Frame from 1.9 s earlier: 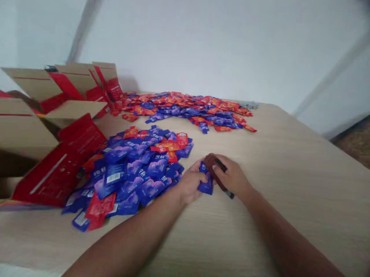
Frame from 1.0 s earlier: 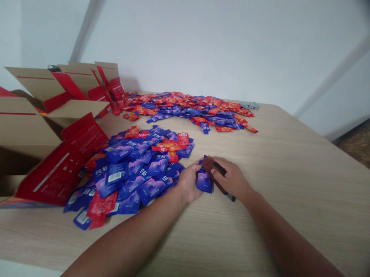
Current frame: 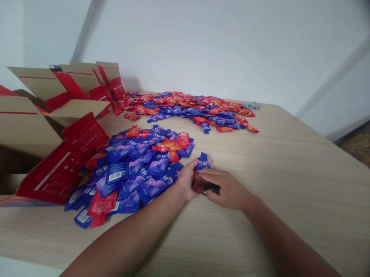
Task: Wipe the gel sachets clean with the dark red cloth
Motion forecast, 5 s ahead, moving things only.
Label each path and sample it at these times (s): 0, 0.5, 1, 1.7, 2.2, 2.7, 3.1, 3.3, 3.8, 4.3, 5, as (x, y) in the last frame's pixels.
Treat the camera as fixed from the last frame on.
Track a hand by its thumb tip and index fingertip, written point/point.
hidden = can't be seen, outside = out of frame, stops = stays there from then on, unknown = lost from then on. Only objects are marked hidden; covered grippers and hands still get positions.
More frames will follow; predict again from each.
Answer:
dark red cloth: (203, 183) (206, 175) (213, 174) (212, 174) (211, 175) (203, 183) (213, 174) (205, 178) (213, 173) (209, 179) (214, 175)
blue-purple gel sachet: (202, 166) (202, 170) (201, 173) (201, 174) (201, 175) (203, 166) (202, 174) (202, 167) (201, 173) (197, 164) (202, 175)
right hand: (207, 189)/(196, 177) (209, 180)/(200, 169) (210, 174)/(204, 163) (210, 175)/(203, 164) (210, 175)/(204, 164) (207, 189)/(196, 178) (210, 172)/(205, 162) (208, 185)/(198, 172) (211, 175)/(205, 161) (208, 182)/(200, 168) (213, 172)/(207, 160)

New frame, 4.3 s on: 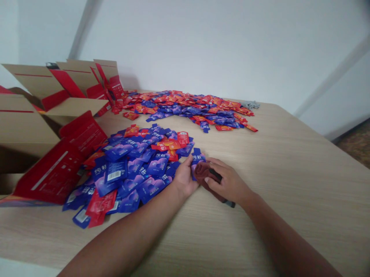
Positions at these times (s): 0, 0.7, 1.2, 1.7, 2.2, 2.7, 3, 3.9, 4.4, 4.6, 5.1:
dark red cloth: (209, 178) (214, 173) (214, 174) (214, 173) (220, 172) (223, 170) (217, 175) (223, 170) stops
blue-purple gel sachet: (197, 163) (202, 174) (204, 177) (207, 183) (207, 179) (208, 177) (206, 183) (207, 176) stops
left hand: (194, 155)/(204, 156) (203, 158)/(207, 157) (206, 159)/(212, 158) (215, 180)/(219, 164) (216, 181)/(221, 162) (214, 181)/(220, 160) (214, 180)/(218, 164) (212, 179)/(216, 161) stops
right hand: (208, 181)/(200, 167) (212, 171)/(207, 159) (213, 169)/(209, 158) (214, 172)/(208, 159) (217, 164)/(215, 157) (219, 159)/(218, 159) (215, 170)/(210, 159) (219, 160)/(218, 157) stops

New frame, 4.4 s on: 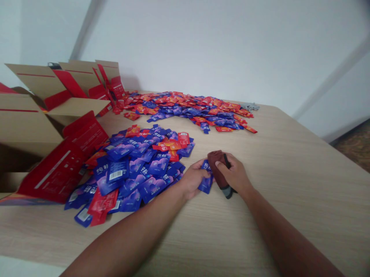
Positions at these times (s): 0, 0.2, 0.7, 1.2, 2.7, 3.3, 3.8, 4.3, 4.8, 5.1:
blue-purple gel sachet: (206, 176) (207, 176) (207, 176) (206, 176) (186, 145) (166, 158) (152, 166) stops
blue-purple gel sachet: (205, 127) (205, 127) (205, 127) (205, 127) (205, 127) (205, 127) (204, 124) (203, 123) (207, 155) (201, 182)
left hand: (212, 178)/(216, 162) (212, 178)/(216, 161) (212, 178)/(216, 162) (212, 179)/(216, 161) (194, 151)/(194, 141) (175, 145)/(176, 135) (211, 128)/(202, 127) (208, 124)/(204, 125) (212, 167)/(206, 157) (205, 172)/(203, 155)
right hand: (218, 162)/(215, 158) (219, 162)/(216, 157) (219, 162)/(216, 157) (218, 163)/(215, 158) (223, 157)/(221, 157) (222, 158)/(219, 157) (222, 156)/(220, 156) (222, 155)/(220, 155) (223, 159)/(219, 153) (215, 169)/(209, 160)

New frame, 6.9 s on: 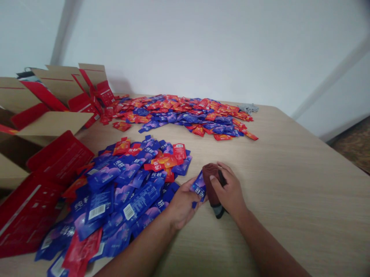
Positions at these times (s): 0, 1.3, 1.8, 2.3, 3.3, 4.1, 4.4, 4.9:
dark red cloth: (213, 187) (213, 188) (215, 186) (207, 192) (210, 190) (206, 199) (207, 193) (202, 204)
blue-purple gel sachet: (199, 187) (199, 187) (199, 186) (195, 190) (198, 190) (196, 186) (194, 185) (199, 176)
left hand: (204, 201)/(207, 176) (203, 202)/(205, 176) (203, 202)/(206, 176) (204, 202)/(206, 176) (203, 203)/(207, 177) (196, 187)/(200, 177) (189, 174)/(197, 173) (187, 173)/(196, 176)
right hand: (213, 177)/(211, 167) (212, 178)/(210, 168) (214, 175)/(212, 166) (207, 184)/(204, 172) (210, 182)/(207, 170) (203, 194)/(196, 182) (207, 184)/(202, 174) (203, 200)/(193, 190)

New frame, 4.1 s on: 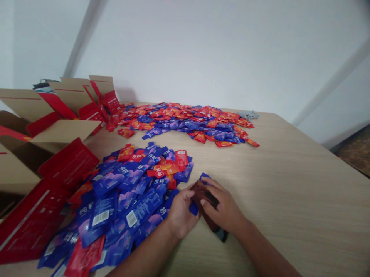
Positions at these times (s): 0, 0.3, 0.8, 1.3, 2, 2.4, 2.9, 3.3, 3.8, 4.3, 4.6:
dark red cloth: (208, 206) (210, 200) (204, 211) (209, 202) (212, 198) (209, 203) (218, 192) (218, 194) (230, 193) (231, 181) (217, 201)
blue-purple gel sachet: (198, 193) (197, 192) (201, 183) (202, 189) (201, 196) (201, 191) (203, 192) (202, 193) (206, 191) (215, 173) (203, 184)
left hand: (198, 194)/(202, 184) (192, 181)/(199, 179) (189, 179)/(198, 183) (204, 204)/(205, 181) (207, 206)/(209, 182) (207, 206)/(208, 183) (205, 206)/(206, 182) (205, 206)/(207, 184) (208, 205)/(208, 185) (208, 197)/(205, 186) (195, 182)/(203, 185)
right hand: (206, 201)/(198, 188) (209, 191)/(204, 181) (205, 208)/(195, 198) (209, 197)/(202, 184) (214, 188)/(209, 178) (209, 195)/(204, 182) (217, 184)/(214, 174) (218, 184)/(214, 176) (225, 179)/(220, 172) (227, 175)/(232, 168) (208, 205)/(208, 193)

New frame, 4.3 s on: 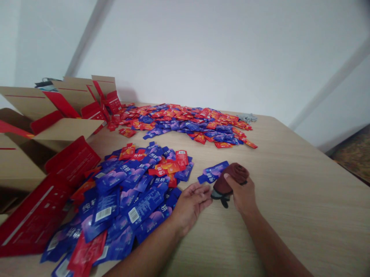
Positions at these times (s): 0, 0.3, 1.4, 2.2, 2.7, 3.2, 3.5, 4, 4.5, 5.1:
dark red cloth: (230, 181) (216, 199) (214, 202) (216, 201) (213, 202) (220, 193) (212, 212) (215, 201) (220, 194) (208, 214)
blue-purple gel sachet: (214, 172) (203, 183) (201, 196) (202, 195) (200, 195) (203, 194) (209, 183) (201, 196) (203, 193) (205, 181)
left hand: (207, 195)/(205, 185) (195, 181)/(203, 184) (206, 206)/(210, 184) (206, 206)/(210, 184) (206, 208)/(210, 184) (207, 209)/(213, 185) (207, 212)/(212, 186) (206, 211)/(212, 184) (206, 208)/(211, 184) (192, 178)/(204, 184)
right hand: (226, 174)/(231, 169) (207, 202)/(207, 191) (211, 186)/(210, 175) (213, 187)/(210, 176) (211, 187)/(208, 176) (217, 179)/(218, 171) (208, 198)/(202, 183) (212, 186)/(209, 175) (218, 179)/(218, 172) (204, 201)/(197, 189)

